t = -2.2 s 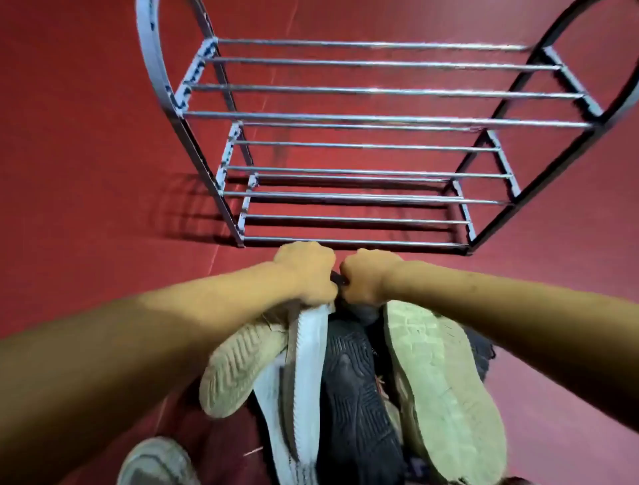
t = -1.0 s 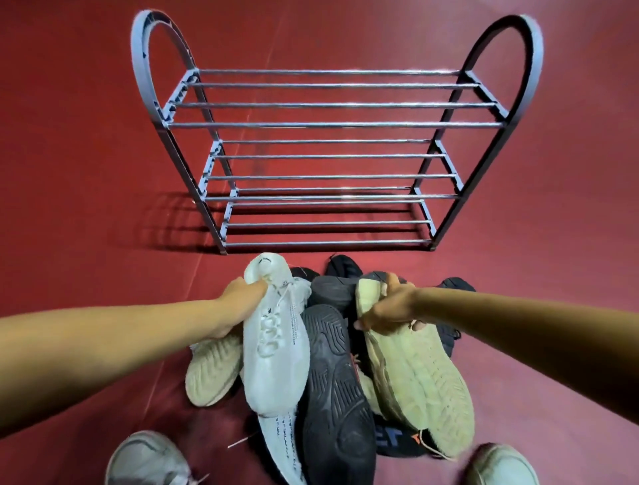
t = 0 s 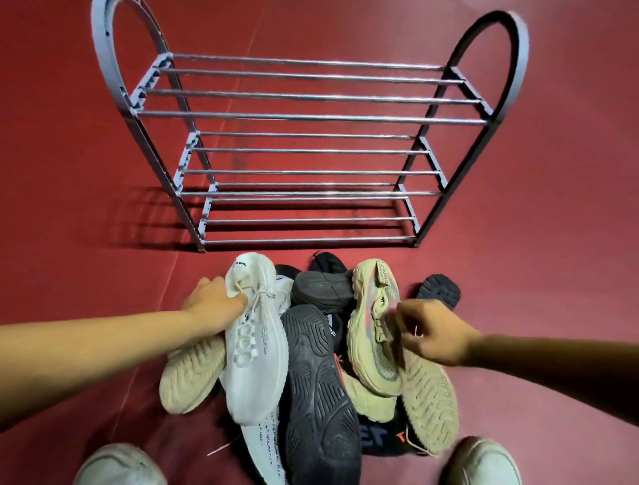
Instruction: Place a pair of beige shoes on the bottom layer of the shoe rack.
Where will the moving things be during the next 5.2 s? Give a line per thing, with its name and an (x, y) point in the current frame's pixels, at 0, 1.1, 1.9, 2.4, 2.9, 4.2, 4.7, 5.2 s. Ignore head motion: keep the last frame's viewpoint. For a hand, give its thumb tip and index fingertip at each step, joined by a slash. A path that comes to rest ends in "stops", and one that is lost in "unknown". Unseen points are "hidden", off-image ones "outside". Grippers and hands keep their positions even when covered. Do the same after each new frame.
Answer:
beige shoe with lime stripe: (427, 390) (354, 354) (309, 318) (306, 307) (342, 259) (347, 279) (341, 290) (358, 305)
beige shoe with lime stripe: (192, 370) (192, 370) (192, 370) (192, 370) (192, 370) hidden hidden (292, 276)
white lace-up shoe: (255, 338) (270, 329) stops
left hand: (241, 293)/(229, 297) (336, 318)/(326, 305) (297, 266)/(295, 269) (286, 258)/(286, 264) (296, 227)/(305, 234) unknown
right hand: (402, 335)/(407, 332) (382, 368)/(375, 359) (370, 405)/(375, 390) (389, 344)/(409, 364) (329, 248)/(329, 262) (342, 258)/(339, 257) (338, 268)/(336, 258) (327, 264)/(324, 259)

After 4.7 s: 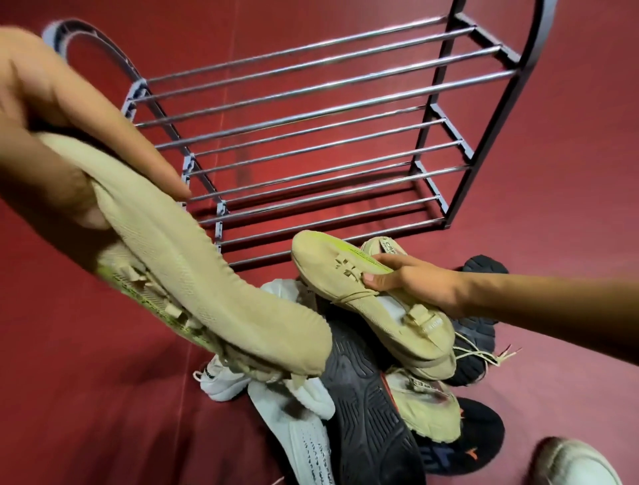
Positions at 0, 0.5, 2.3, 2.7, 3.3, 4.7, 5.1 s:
beige shoe with lime stripe: (371, 297) (394, 311) hidden (307, 223) (324, 242) (282, 203) (272, 211)
beige shoe with lime stripe: hidden (312, 305) hidden (285, 285) (277, 242) (245, 207) (235, 206)
right hand: (364, 279)/(360, 267) (350, 277)/(346, 272) unknown

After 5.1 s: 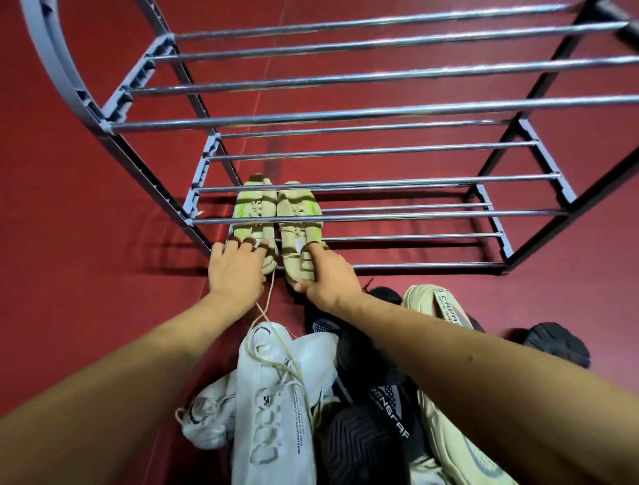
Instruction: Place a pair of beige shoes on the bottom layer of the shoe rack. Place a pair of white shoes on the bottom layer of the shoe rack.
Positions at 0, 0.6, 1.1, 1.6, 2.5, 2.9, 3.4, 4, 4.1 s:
white lace-up shoe: (273, 410) (273, 410) (278, 425) (188, 451) (369, 355) (374, 351) (380, 352) (359, 482) outside
white lace-up shoe: (225, 400) (225, 400) (225, 400) (225, 400) (251, 400) (156, 443) (232, 428) (370, 410) (372, 405)
left hand: (262, 273)/(260, 246) (251, 257)/(246, 248) (290, 407)/(271, 419) (140, 435)/(230, 382) (276, 408)/(246, 399) (188, 439)/(194, 437) (249, 453)/(288, 394) (361, 376)/(340, 408) (360, 379)/(341, 403)
right hand: (296, 287)/(304, 257) (293, 283)/(302, 247) (306, 345)/(307, 343) (277, 396)/(303, 356) (389, 379)/(375, 385) (397, 376)/(381, 380) (406, 385)/(394, 374) (394, 350)/(391, 396) (399, 335)/(390, 390)

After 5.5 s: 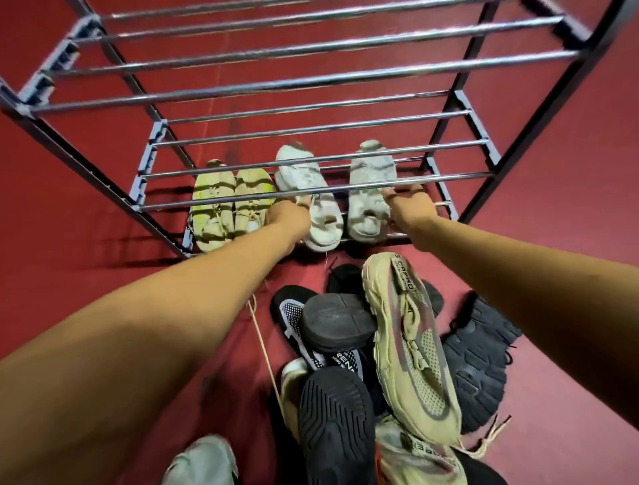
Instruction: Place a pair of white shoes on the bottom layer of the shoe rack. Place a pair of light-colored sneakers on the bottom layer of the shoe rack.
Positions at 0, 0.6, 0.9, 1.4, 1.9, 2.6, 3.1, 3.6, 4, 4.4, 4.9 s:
white lace-up shoe: (371, 193) (343, 197) stops
cream sneaker with grey and pink trim: (409, 345) (409, 345) (409, 345) (409, 345) (409, 345) (409, 345) (384, 337) (385, 327) (398, 327) (401, 295) (366, 331)
cream sneaker with grey and pink trim: (409, 455) (409, 455) (409, 455) (409, 455) (409, 455) (287, 373) (285, 340) (293, 333) (276, 364) (248, 316) (294, 345)
black shoe with red accents and patterned sole: (337, 428) (337, 428) (337, 428) (337, 428) (338, 469) outside stops
left hand: (304, 198)/(293, 210) (306, 232)/(293, 223) (296, 242)/(290, 229) (302, 240)/(292, 220) (307, 425)/(305, 426) (231, 333)/(239, 337) (306, 278)/(317, 279) (321, 318)/(288, 282) (276, 327)/(276, 338) (234, 299)/(243, 302) (290, 332)/(289, 343)
right hand: (380, 186)/(392, 191) (344, 240)/(353, 223) (343, 241)/(345, 223) (343, 241)/(355, 217) (292, 408)/(291, 392) (345, 337)/(342, 319) (362, 259)/(381, 268) (385, 330)/(403, 349) (407, 316)/(408, 331) (417, 282)/(425, 294) (378, 289)/(385, 280)

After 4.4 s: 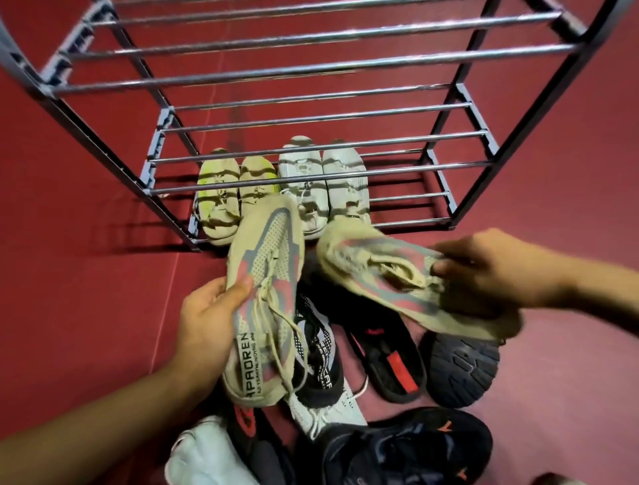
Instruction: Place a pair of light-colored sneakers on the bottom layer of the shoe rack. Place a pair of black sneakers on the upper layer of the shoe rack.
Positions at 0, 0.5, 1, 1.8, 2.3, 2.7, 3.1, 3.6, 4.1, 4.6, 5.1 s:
cream sneaker with grey and pink trim: (414, 280) (377, 316) (394, 304) (438, 200) (442, 191) (445, 189) (443, 181) (439, 182) (434, 184) stops
cream sneaker with grey and pink trim: (264, 300) (306, 330) (330, 322) (391, 192) (402, 182) (397, 182) (397, 183) (396, 182) (392, 177) stops
black sneaker with blue lettering and orange marks: (420, 265) (420, 265) (420, 265) (420, 265) (420, 265) (420, 265) (420, 265) (420, 265) (420, 265) (390, 262) (324, 318)
left hand: (249, 283)/(258, 287) (302, 318)/(301, 329) (311, 330)/(283, 352) (380, 188)/(374, 213) (406, 197)/(386, 198) (397, 228)/(392, 209) (383, 227)/(391, 212) (402, 226)/(393, 200) (399, 235)/(388, 214) (355, 291)/(349, 269) (301, 295)/(293, 327)
right hand: (430, 267)/(437, 280) (389, 276)/(396, 267) (417, 307)/(429, 336) (464, 206)/(462, 215) (432, 238)/(461, 227) (446, 228)/(461, 207) (451, 212)/(465, 201) (450, 225)/(438, 211) (464, 255)/(462, 243) (423, 243)/(433, 259) (384, 336)/(418, 342)

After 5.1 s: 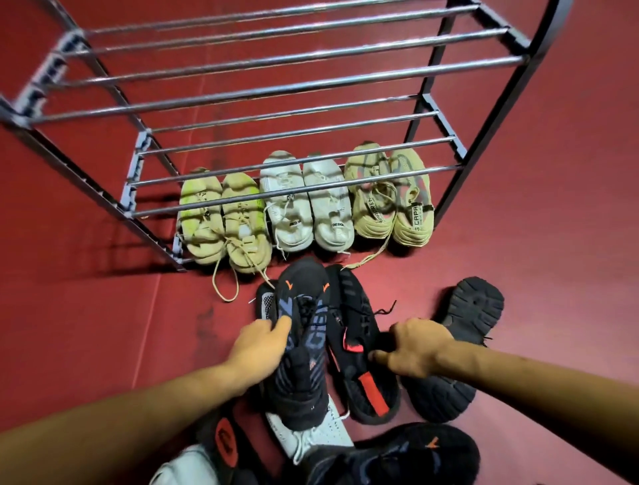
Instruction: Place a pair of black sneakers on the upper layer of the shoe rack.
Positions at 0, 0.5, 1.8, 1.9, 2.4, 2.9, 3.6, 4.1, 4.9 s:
black sneaker with blue lettering and orange marks: (300, 340) (296, 337) (297, 338) (297, 339) (298, 340) (295, 329) (298, 342) (301, 341) (221, 213)
black sneaker with blue lettering and orange marks: (389, 457) (389, 457) (389, 457) (389, 457) (389, 457) (369, 451) (380, 349) (374, 350) (322, 201)
black sneaker with white mesh pattern and chunky sole: (455, 348) (451, 348) (404, 349) (412, 343) (422, 321) stops
left hand: (283, 313)/(276, 346) (280, 311)/(273, 346) (282, 312)/(278, 341) (282, 313)/(278, 342) (285, 314)/(280, 341) (285, 313)/(274, 342) (284, 311)/(278, 343) (299, 340)/(286, 354) (184, 213)/(186, 264)
right hand: (368, 352)/(403, 355) (408, 341)/(404, 311) (387, 358)/(406, 362) (405, 344)/(421, 347) (379, 414)/(386, 376) (350, 446)/(330, 397) (381, 411)/(416, 463) (379, 358)/(394, 353) (346, 191)/(373, 209)

